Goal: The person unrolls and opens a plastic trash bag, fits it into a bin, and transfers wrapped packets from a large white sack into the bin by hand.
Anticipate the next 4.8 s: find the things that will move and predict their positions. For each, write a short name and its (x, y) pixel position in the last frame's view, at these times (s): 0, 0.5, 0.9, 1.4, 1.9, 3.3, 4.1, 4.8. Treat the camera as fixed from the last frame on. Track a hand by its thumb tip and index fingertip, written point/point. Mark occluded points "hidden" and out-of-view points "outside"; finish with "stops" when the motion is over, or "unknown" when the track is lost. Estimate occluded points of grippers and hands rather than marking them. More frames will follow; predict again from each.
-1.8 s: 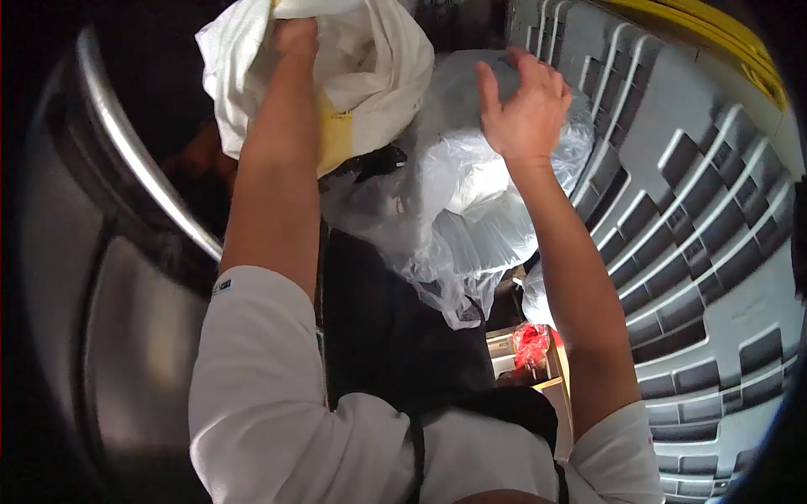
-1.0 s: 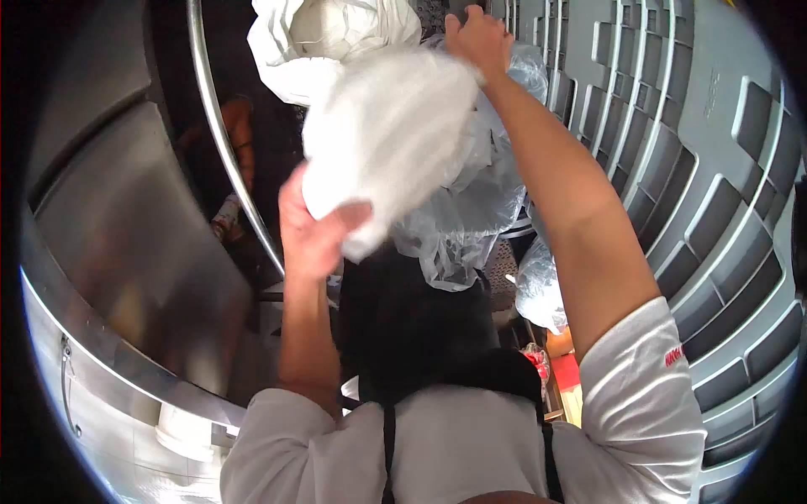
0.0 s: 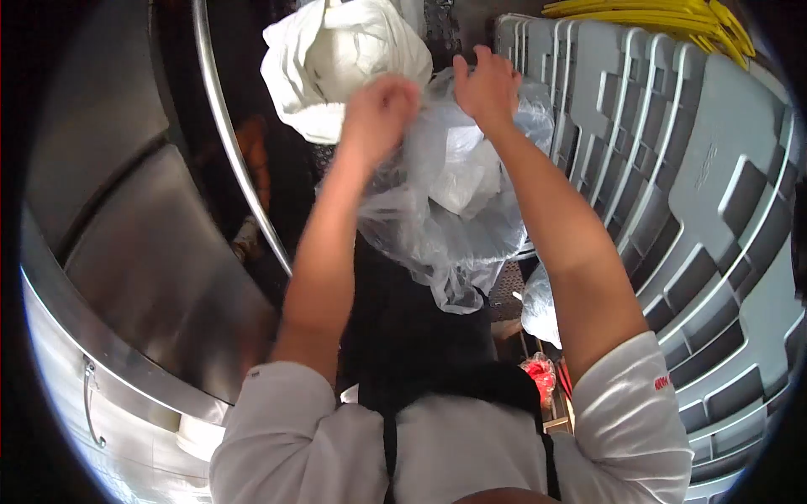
white wrapped packet: hidden hidden hidden hidden hidden (391, 183) (462, 178) (462, 178)
left hand: (404, 95)/(412, 96) (333, 77)/(328, 79) (334, 70)/(330, 71) (340, 61)/(343, 68) (354, 97)/(340, 95) (395, 251)/(364, 213) (353, 68)/(360, 69) (357, 50)/(361, 54)

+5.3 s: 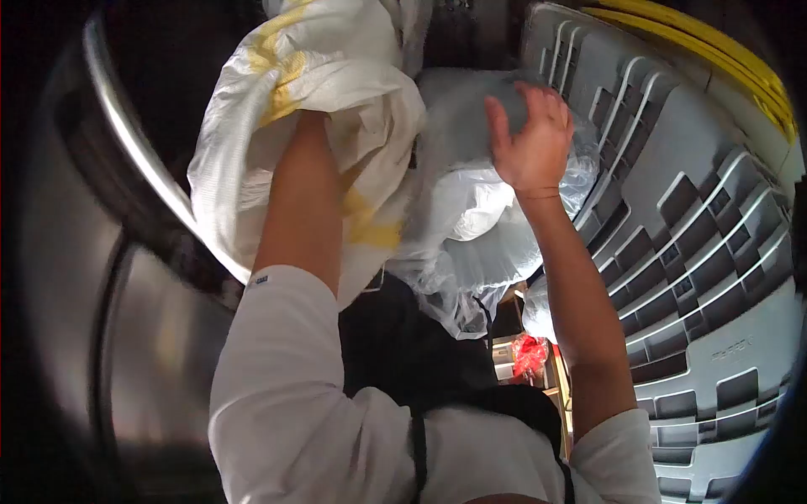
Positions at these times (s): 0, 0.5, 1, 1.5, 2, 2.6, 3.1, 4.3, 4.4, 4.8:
white sack with yellow stripe: (309, 139) (309, 139) (309, 139) (309, 139) (309, 139) (309, 139) (303, 99) (569, 121) (552, 130) (562, 97)
white wrapped packet: hidden hidden hidden hidden (320, 155) (485, 194) stops
empty translucent plastic bag: (414, 30) (414, 30) (414, 30) (414, 30) (414, 30) (414, 30) (414, 30) (414, 30) (414, 30) (317, 87)
left hand: (333, 83)/(325, 85) (329, 87)/(322, 90) (351, 91)/(340, 90) (373, 112)/(360, 108) (321, 256)/(313, 230) (464, 292)/(434, 268) (317, 191)/(307, 164) (323, 139)/(312, 142) (339, 130)/(327, 136) (332, 87)/(337, 83)

